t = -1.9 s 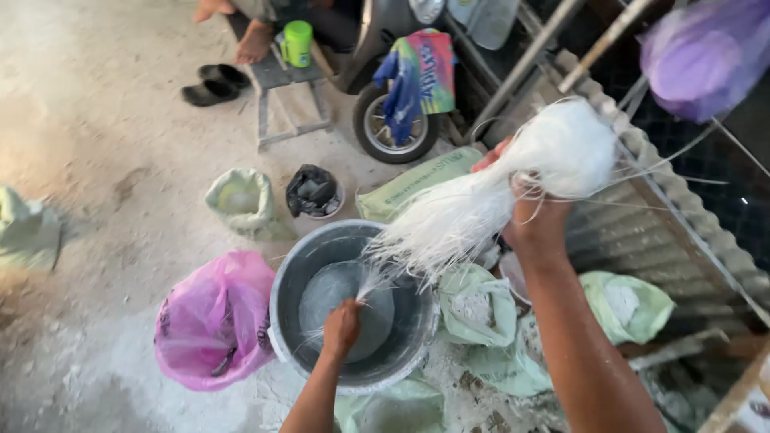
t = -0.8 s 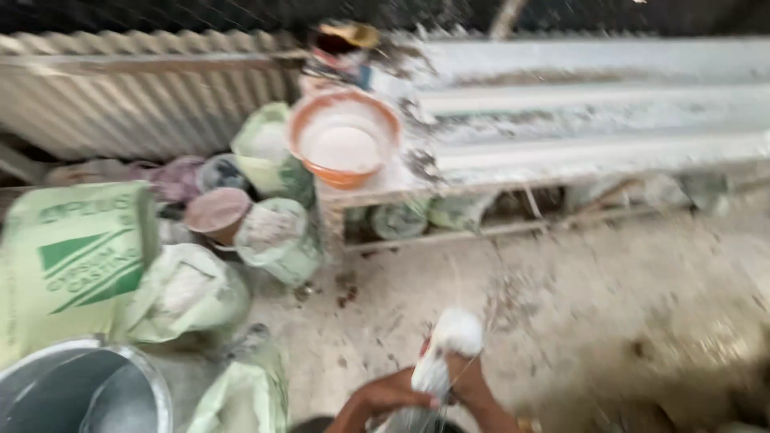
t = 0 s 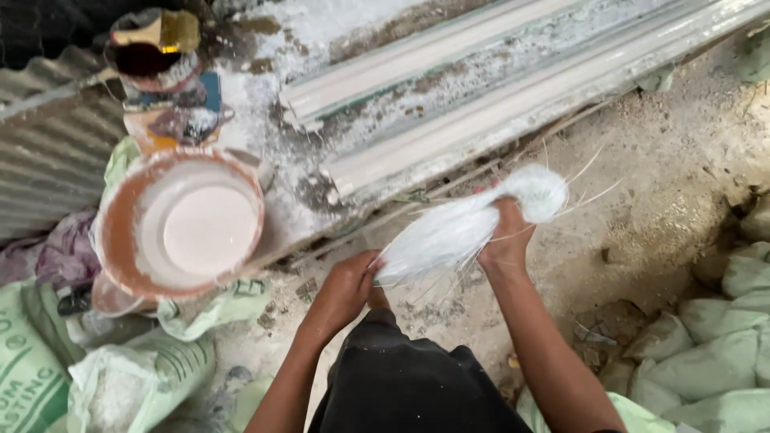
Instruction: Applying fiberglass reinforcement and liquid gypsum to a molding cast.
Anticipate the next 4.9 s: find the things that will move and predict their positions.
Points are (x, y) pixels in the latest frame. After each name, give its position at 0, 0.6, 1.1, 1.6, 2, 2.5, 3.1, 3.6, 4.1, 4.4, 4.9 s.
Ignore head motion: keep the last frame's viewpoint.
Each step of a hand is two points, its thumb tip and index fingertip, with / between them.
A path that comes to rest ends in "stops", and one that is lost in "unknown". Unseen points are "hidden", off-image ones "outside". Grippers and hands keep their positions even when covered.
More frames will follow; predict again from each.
bundle of white fiberglass strands: (472, 219) outside outside outside outside outside outside outside outside outside outside
left hand: (383, 263)/(385, 264) (319, 134)/(326, 126) (406, 36)/(387, 16) (294, 110)/(291, 113) (413, 37)/(401, 15) (367, 87)/(343, 80) (372, 70)/(372, 67) outside (422, 55)/(401, 69) outside (450, 62)/(428, 61)
right hand: (495, 192)/(499, 180) outside outside outside outside outside outside outside outside outside outside

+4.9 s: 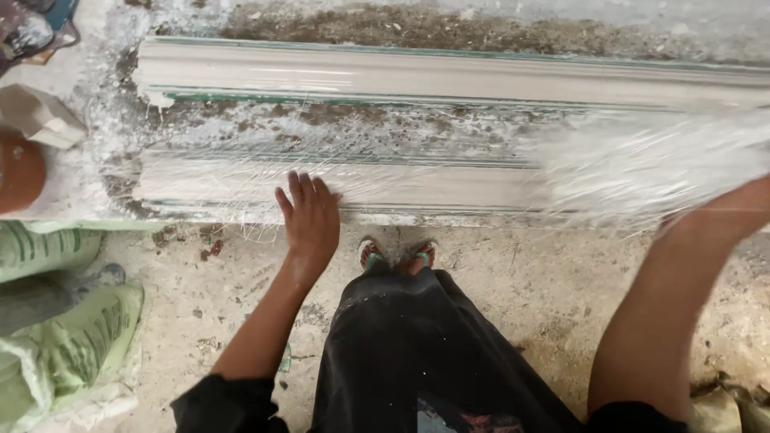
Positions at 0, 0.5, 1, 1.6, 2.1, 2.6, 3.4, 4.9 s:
bundle of white fiberglass strands: (680, 156) (746, 156) (677, 192) (760, 187) outside outside outside outside
left hand: (338, 197)/(316, 184) (410, 200)/(409, 199) (491, 233)/(500, 224) (636, 248)/(628, 215) (455, 209)/(427, 202) (570, 215)/(578, 213) (547, 208)/(548, 203) (658, 205)/(641, 211)
right hand: (743, 138)/(730, 104) (677, 164)/(676, 141) outside (755, 173)/(736, 160) outside outside outside outside

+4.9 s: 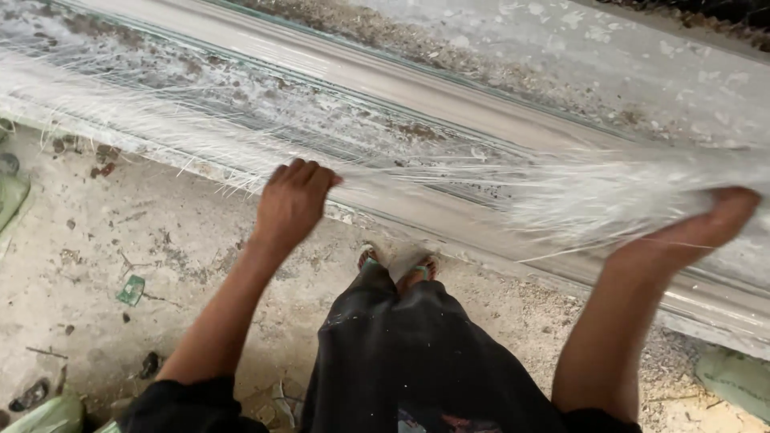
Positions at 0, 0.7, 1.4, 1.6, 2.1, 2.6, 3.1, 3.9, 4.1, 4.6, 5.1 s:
bundle of white fiberglass strands: (650, 186) (620, 215) (661, 239) (648, 242) (756, 264) (759, 269) outside outside outside outside outside
left hand: (331, 176)/(328, 183) (343, 179)/(341, 177) (364, 184)/(370, 183) (367, 188)/(351, 170) (381, 211)/(381, 206) (519, 284)/(527, 281) (480, 220)/(477, 216) (486, 220)/(492, 207) (461, 221)/(469, 207) (404, 211)/(408, 198) (373, 192)/(371, 178)
right hand: (745, 186)/(728, 164) (721, 244)/(715, 201) (768, 268)/(731, 204) (697, 249)/(683, 230) outside outside outside outside outside outside outside

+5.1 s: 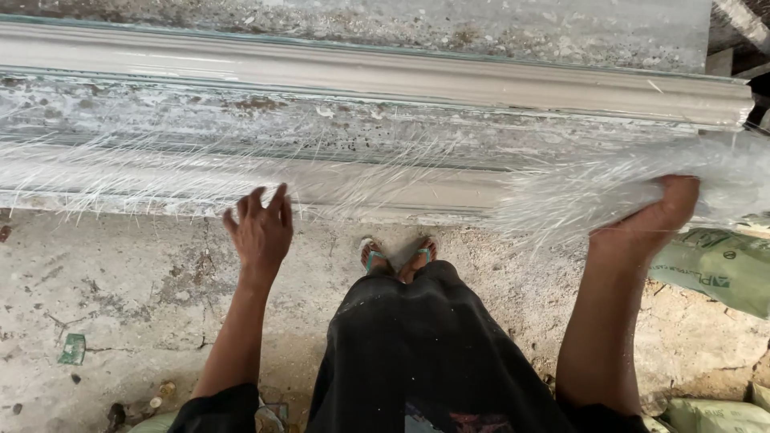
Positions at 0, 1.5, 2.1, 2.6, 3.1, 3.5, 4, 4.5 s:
bundle of white fiberglass strands: (650, 180) (696, 176) (696, 177) outside outside outside outside outside
left hand: (287, 200)/(284, 187) (565, 237)/(559, 217) (616, 223)/(596, 190) (479, 193)/(456, 170) (484, 190)/(485, 194) (424, 186)/(391, 161) (568, 193)/(561, 197) (688, 209)/(678, 198)
right hand: (676, 172)/(667, 142) (743, 156)/(723, 130) (720, 165)/(690, 163) outside outside outside outside outside/(767, 145)

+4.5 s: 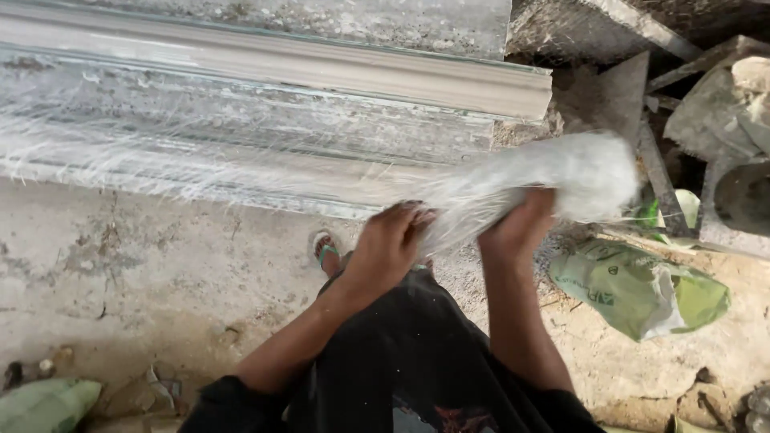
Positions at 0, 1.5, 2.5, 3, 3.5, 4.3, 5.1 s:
bundle of white fiberglass strands: (523, 180) outside (634, 162) (765, 149) outside outside outside
left hand: (427, 221)/(425, 209) (476, 179)/(467, 181) (405, 174)/(392, 145) (473, 181)/(472, 183) (483, 174)/(472, 169) (514, 172)/(506, 170) (385, 157)/(387, 152)
right hand: (536, 176)/(525, 161) outside (676, 169)/(657, 153) outside outside outside outside

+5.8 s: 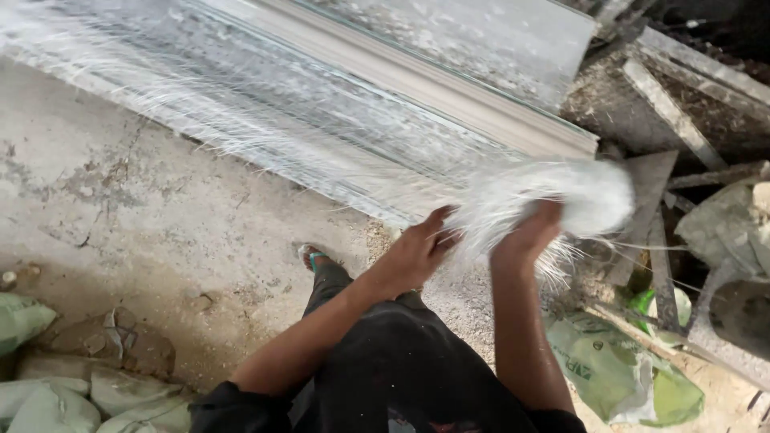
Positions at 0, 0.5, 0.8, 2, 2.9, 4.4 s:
bundle of white fiberglass strands: (535, 192) (535, 179) (342, 150) outside outside outside
left hand: (444, 235)/(444, 214) (254, 158)/(239, 136) (194, 220)/(184, 199) outside outside outside
right hand: (570, 195)/(565, 180) (593, 181)/(583, 160) (359, 133)/(358, 116) outside outside outside

